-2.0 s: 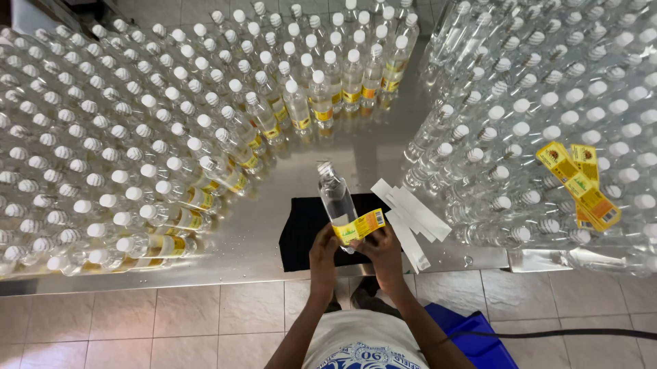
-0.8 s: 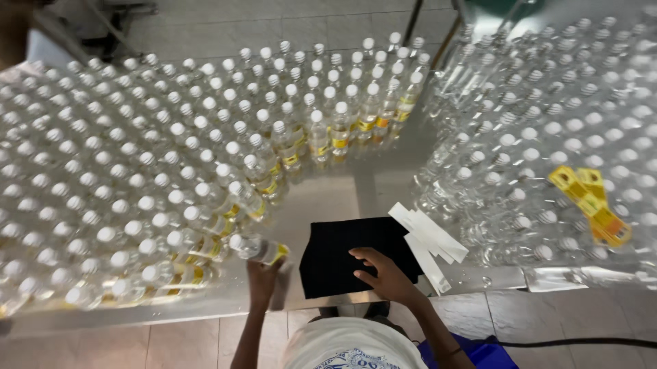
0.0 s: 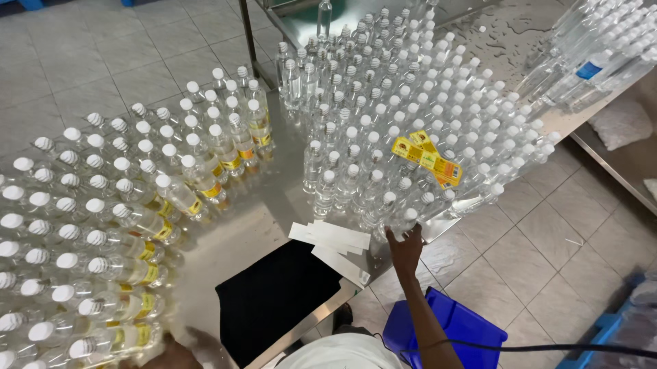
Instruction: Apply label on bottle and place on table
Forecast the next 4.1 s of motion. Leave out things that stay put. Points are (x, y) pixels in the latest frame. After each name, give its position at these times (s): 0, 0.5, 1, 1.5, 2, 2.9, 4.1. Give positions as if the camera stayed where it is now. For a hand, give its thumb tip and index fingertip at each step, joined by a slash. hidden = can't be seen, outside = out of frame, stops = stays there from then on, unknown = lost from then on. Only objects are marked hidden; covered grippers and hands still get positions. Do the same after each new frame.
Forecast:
clear bottle with white cap: (402, 223) (318, 253) (280, 274) (285, 275) (283, 281) stops
yellow label: (426, 160) (426, 160) (414, 153) (413, 142) (326, 257) (275, 296) (292, 282)
left hand: (179, 321)/(114, 331) (334, 272)/(308, 252) (300, 271)/(269, 278) (292, 271)/(274, 263) (297, 242)/(302, 258) (254, 288)/(254, 277) (280, 286)/(278, 276)
right hand: (385, 227)/(409, 223) (338, 253)/(340, 238) (421, 168)/(425, 149) (426, 161)/(419, 153) (336, 253)/(348, 265) (275, 292)/(272, 272) (288, 293)/(280, 270)

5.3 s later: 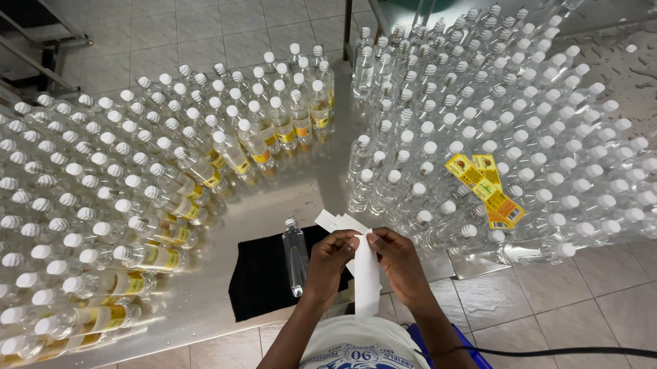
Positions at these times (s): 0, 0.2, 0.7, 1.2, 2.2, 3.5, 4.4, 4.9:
yellow label: (366, 273) (378, 270) (380, 271) (396, 269) (372, 282) (283, 272) (266, 283) (282, 283)
left hand: (357, 242)/(360, 236) (361, 237)/(365, 234) (365, 231)/(366, 230) (380, 244)/(377, 235) (356, 250)/(360, 247) (284, 278)/(282, 261) (259, 280)/(259, 270) (278, 277)/(277, 269)
right hand: (369, 238)/(365, 239) (376, 234)/(370, 236) (388, 232)/(379, 234) (399, 235)/(394, 235) (370, 250)/(364, 246) (275, 284)/(273, 265) (262, 294)/(266, 274) (274, 298)/(284, 269)

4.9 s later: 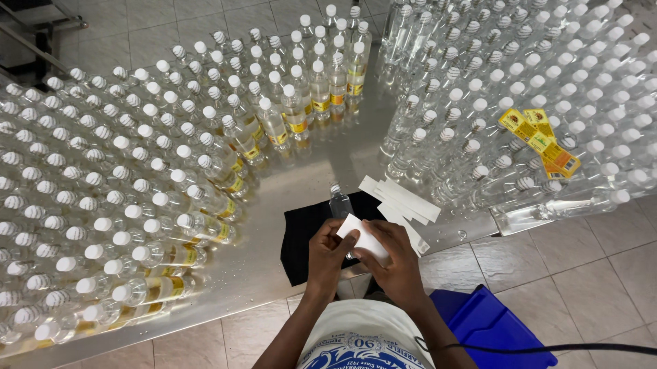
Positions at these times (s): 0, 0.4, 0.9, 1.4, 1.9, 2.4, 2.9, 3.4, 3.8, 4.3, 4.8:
yellow label: (362, 237) (389, 231) (426, 225) (448, 211) (459, 207) (457, 209) (439, 207) (394, 231) (341, 226) (348, 238) (375, 231)
left hand: (357, 232)/(353, 225) (378, 222)/(372, 207) (414, 207)/(409, 196) (437, 202)/(431, 193) (437, 202)/(436, 194) (444, 203)/(444, 202) (428, 205)/(423, 201) (391, 217)/(391, 210) (323, 214)/(316, 199) (343, 223)/(339, 212) (371, 237)/(372, 214)
right hand: (357, 251)/(365, 223) (384, 240)/(390, 216) (422, 215)/(423, 195) (445, 205)/(447, 191) (464, 195)/(467, 177) (453, 213)/(451, 191) (437, 210)/(435, 191) (397, 216)/(397, 211) (384, 248)/(379, 243) (361, 231)/(353, 227) (383, 227)/(376, 224)

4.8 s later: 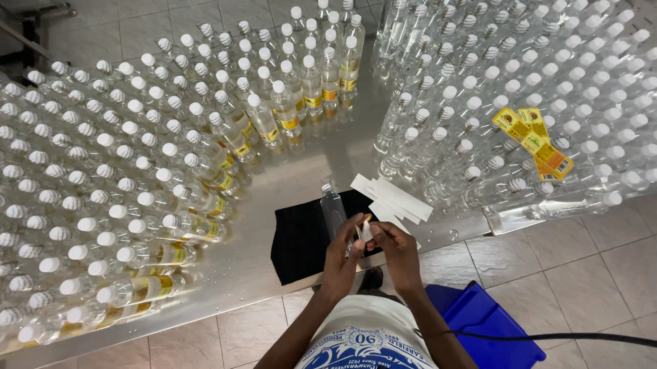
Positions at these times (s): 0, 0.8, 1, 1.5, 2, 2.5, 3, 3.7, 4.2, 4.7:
clear bottle with white cap: (334, 213) (334, 213) (334, 213) (334, 213) (334, 213) (334, 213) (334, 213) (334, 213) (337, 215) (286, 219)
yellow label: (365, 232) (507, 188) (545, 189) (464, 200) (367, 204) (335, 233) (336, 236) (337, 233) (348, 227) (308, 221)
left hand: (360, 239)/(362, 215) (361, 189)/(365, 183) (375, 182)/(370, 175) (424, 209)/(422, 198) (348, 210)/(345, 208) (332, 238)/(328, 245) (337, 237)/(329, 244) (337, 238)/(330, 247) (327, 246)/(312, 233) (326, 232)/(314, 212)
right hand: (374, 228)/(367, 224) (525, 211)/(517, 210) (538, 206)/(528, 205) (438, 193)/(430, 191) (370, 232)/(365, 238) (351, 232)/(356, 233) (351, 233)/(357, 232) (351, 234)/(357, 233) (340, 242)/(359, 230) (327, 249)/(357, 215)

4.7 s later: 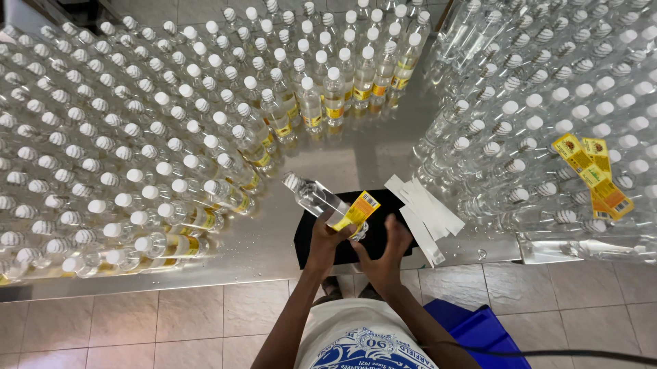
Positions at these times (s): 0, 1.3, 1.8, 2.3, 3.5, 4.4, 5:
clear bottle with white cap: (323, 206) (245, 231) (175, 243) hidden (167, 245) stops
yellow label: (355, 213) (253, 238) (184, 246) hidden (184, 246) stops
yellow label: (592, 175) (592, 175) (592, 175) (590, 175) (424, 221) (340, 229) (371, 220)
clear bottle with white cap: hidden hidden hidden (503, 208) (497, 212) (362, 225) (358, 209)
left hand: (360, 227)/(349, 205) (268, 236)/(244, 226) (215, 228)/(194, 234) (311, 208)/(289, 207) (438, 216)/(434, 204) (332, 211)/(366, 211) (363, 221)/(380, 224)
right hand: (355, 244)/(393, 217) (267, 231)/(273, 198) (420, 207)/(418, 199) (627, 210)/(641, 204) (482, 213)/(510, 210) (353, 228)/(365, 222) (392, 197)/(405, 174)

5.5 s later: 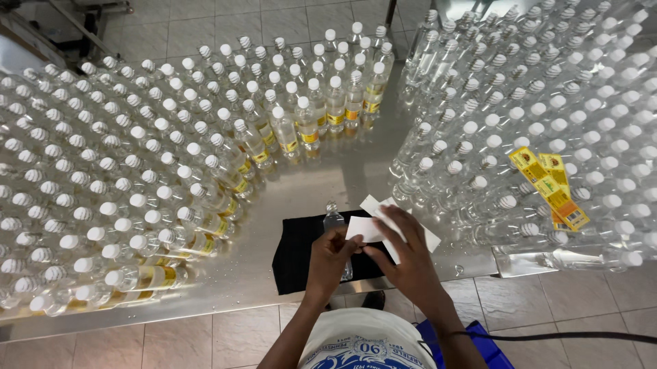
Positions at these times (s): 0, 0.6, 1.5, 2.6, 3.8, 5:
yellow label: (372, 230) (414, 237) (417, 243) (392, 275) (400, 274) (386, 241)
left hand: (361, 237)/(357, 231) (397, 240)/(392, 226) (402, 238)/(399, 228) (383, 244)/(376, 226) (396, 242)/(396, 240) (381, 246)/(375, 237)
right hand: (366, 246)/(374, 219) (401, 248)/(410, 216) (406, 253)/(406, 225) (391, 246)/(389, 235) (399, 242)/(393, 244) (376, 255)/(376, 231)

